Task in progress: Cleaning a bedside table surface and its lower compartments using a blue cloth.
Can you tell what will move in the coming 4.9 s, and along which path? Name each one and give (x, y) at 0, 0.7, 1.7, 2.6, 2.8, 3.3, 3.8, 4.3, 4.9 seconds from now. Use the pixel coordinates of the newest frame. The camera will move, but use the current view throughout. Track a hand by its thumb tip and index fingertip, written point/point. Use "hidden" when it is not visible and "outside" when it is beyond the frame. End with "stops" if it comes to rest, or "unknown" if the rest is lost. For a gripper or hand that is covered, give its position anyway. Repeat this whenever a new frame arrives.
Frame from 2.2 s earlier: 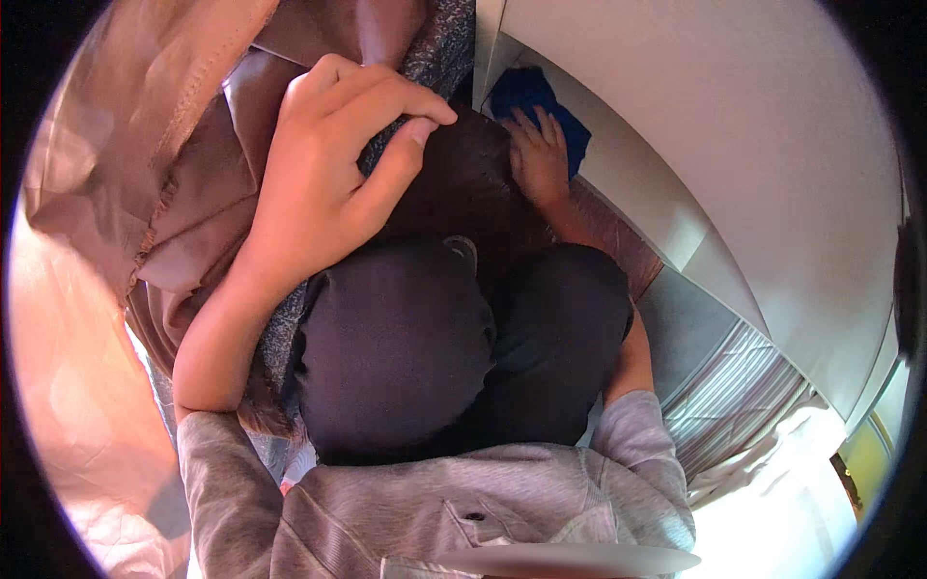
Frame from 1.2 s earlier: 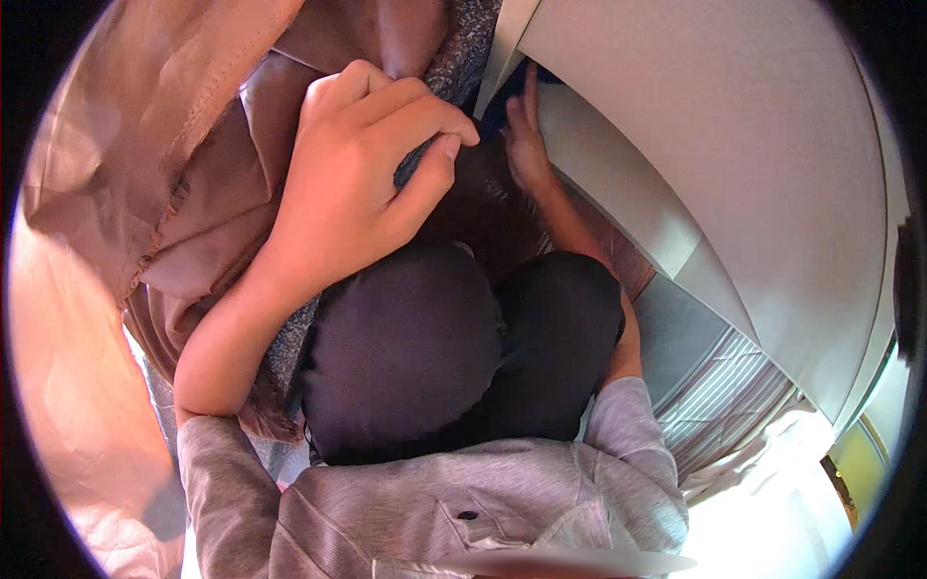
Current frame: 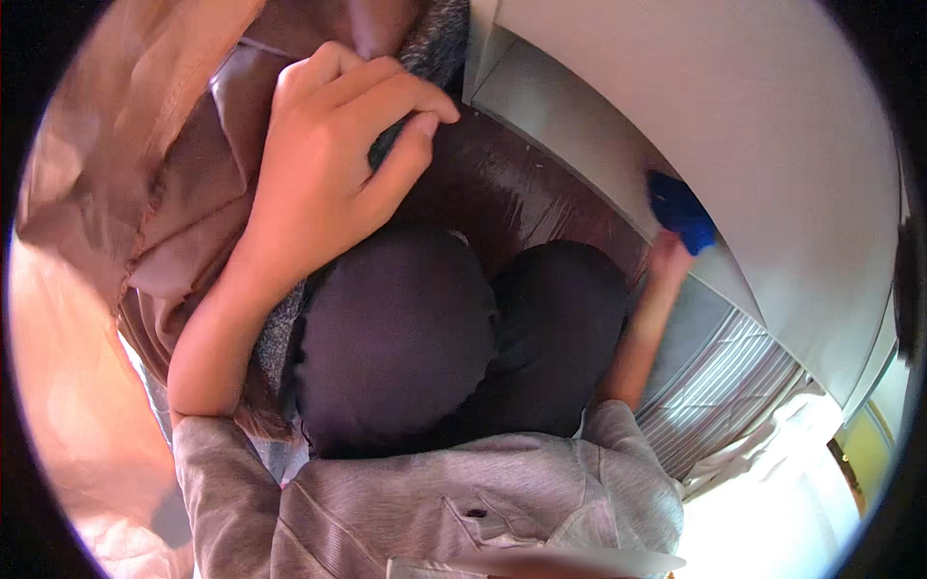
blue cleaning cloth: (681, 211) (688, 234) (710, 246) (717, 258) (709, 254) (728, 279) (682, 239) (759, 311) (674, 261)
right hand: (693, 209)/(693, 195) (694, 238)/(697, 236) (711, 270)/(724, 245) (718, 290)/(732, 262) (711, 271)/(731, 238) (730, 318)/(745, 284) (681, 257)/(688, 225) (737, 325)/(747, 302) (687, 277)/(686, 248)

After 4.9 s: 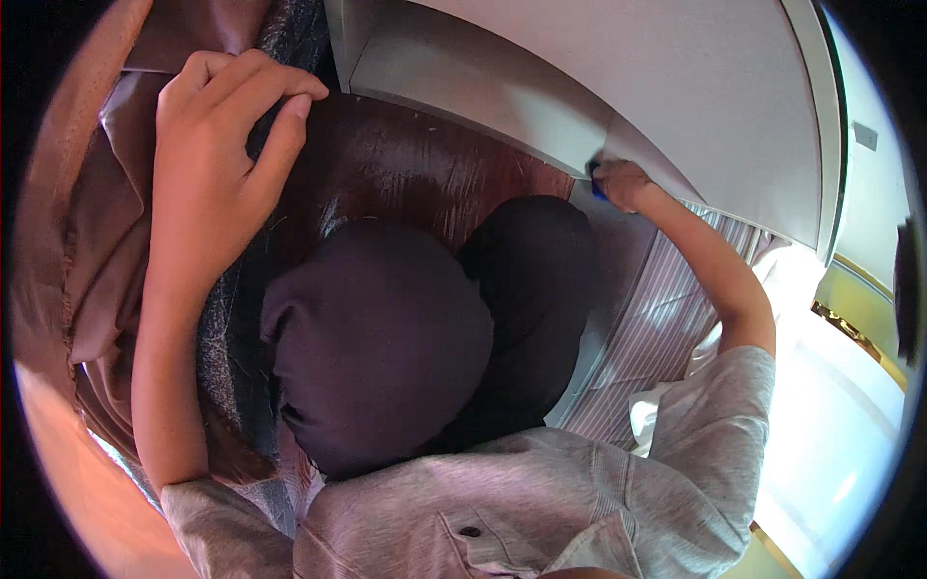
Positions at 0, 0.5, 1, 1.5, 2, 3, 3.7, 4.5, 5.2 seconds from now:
blue cleaning cloth: (597, 181) (631, 151) (620, 130) (426, 63) (579, 144) (596, 146) (445, 72) (559, 109) (575, 125)
left hand: (289, 99)/(302, 84) (293, 93)/(306, 81) (292, 106)/(304, 90) (309, 124)/(323, 114) (314, 131)/(325, 119) (317, 133)/(324, 123) (305, 135)/(316, 125) (320, 126)/(325, 115) (319, 134)/(323, 117)
right hand: (615, 191)/(604, 166) (638, 148)/(646, 121) (625, 128)/(633, 117) (439, 109)/(431, 79) (570, 145)/(591, 132) (563, 174)/(585, 146) (452, 114)/(446, 80) (524, 142)/(545, 102) (572, 162)/(570, 126)

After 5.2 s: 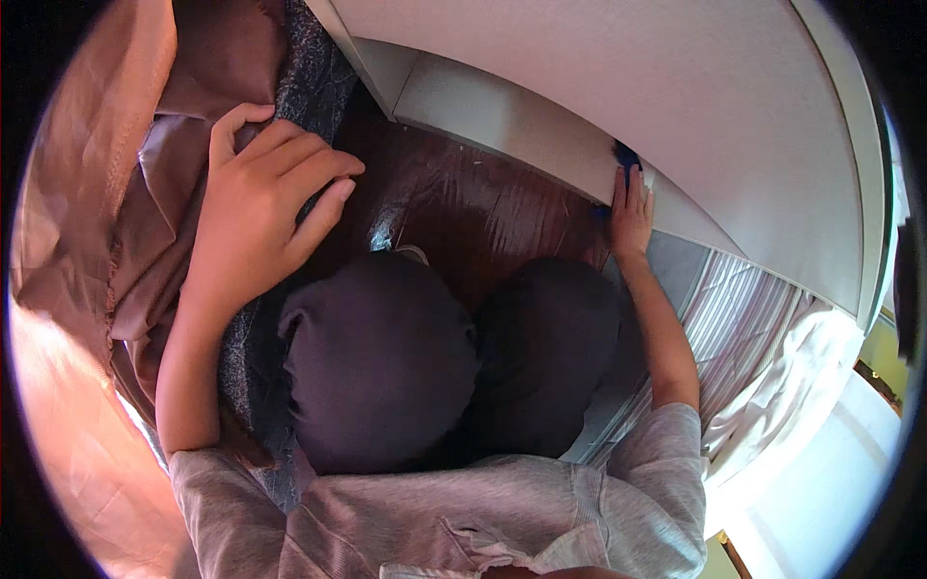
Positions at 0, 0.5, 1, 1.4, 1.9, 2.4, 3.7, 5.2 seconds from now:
blue cleaning cloth: (624, 165) (588, 139) (417, 114) (613, 185) (549, 127) (549, 138) (625, 257) hidden
left hand: (339, 180)/(344, 164) (339, 184)/(346, 168) (340, 183)/(348, 168) (339, 187)/(347, 172) (334, 184)/(341, 169) (337, 185)/(347, 169) (322, 210)/(327, 195) unknown
right hand: (621, 203)/(619, 166) (565, 183)/(572, 137) (425, 124)/(427, 72) (610, 195)/(615, 166) (527, 169)/(541, 120) (560, 175)/(554, 144) (625, 266)/(640, 243) unknown

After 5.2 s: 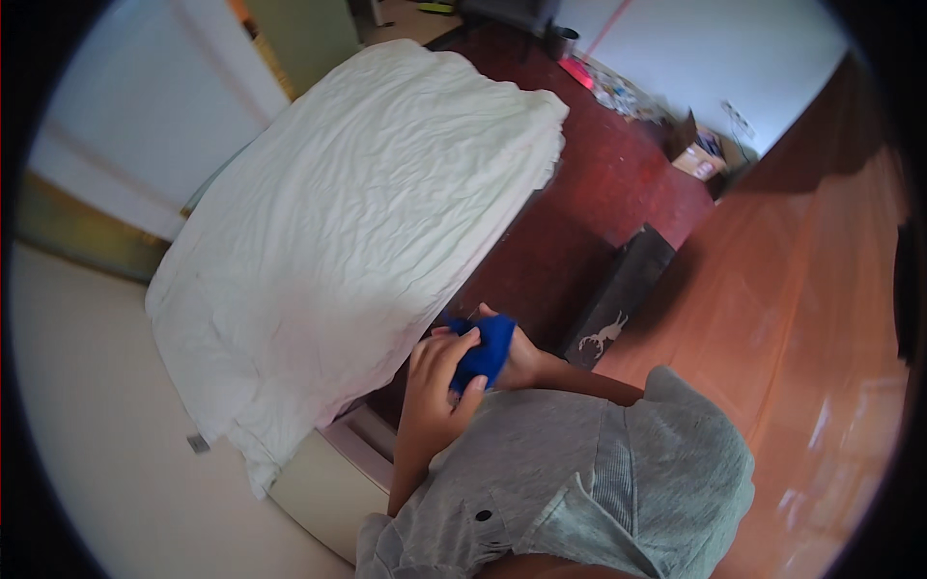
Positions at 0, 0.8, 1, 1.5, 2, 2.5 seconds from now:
blue cleaning cloth: (482, 350) (574, 229) (608, 239) (615, 201) (643, 139) (676, 87)
left hand: (468, 372)/(465, 336) (578, 219)/(584, 227) (610, 233)/(608, 235) (584, 172)/(584, 202) (614, 113)/(616, 132) (692, 98)/(691, 107)
right hand: (478, 304)/(447, 338) (614, 237)/(597, 225) (611, 257)/(580, 252) (656, 215)/(640, 226) (674, 157)/(655, 152) (684, 135)/(659, 121)

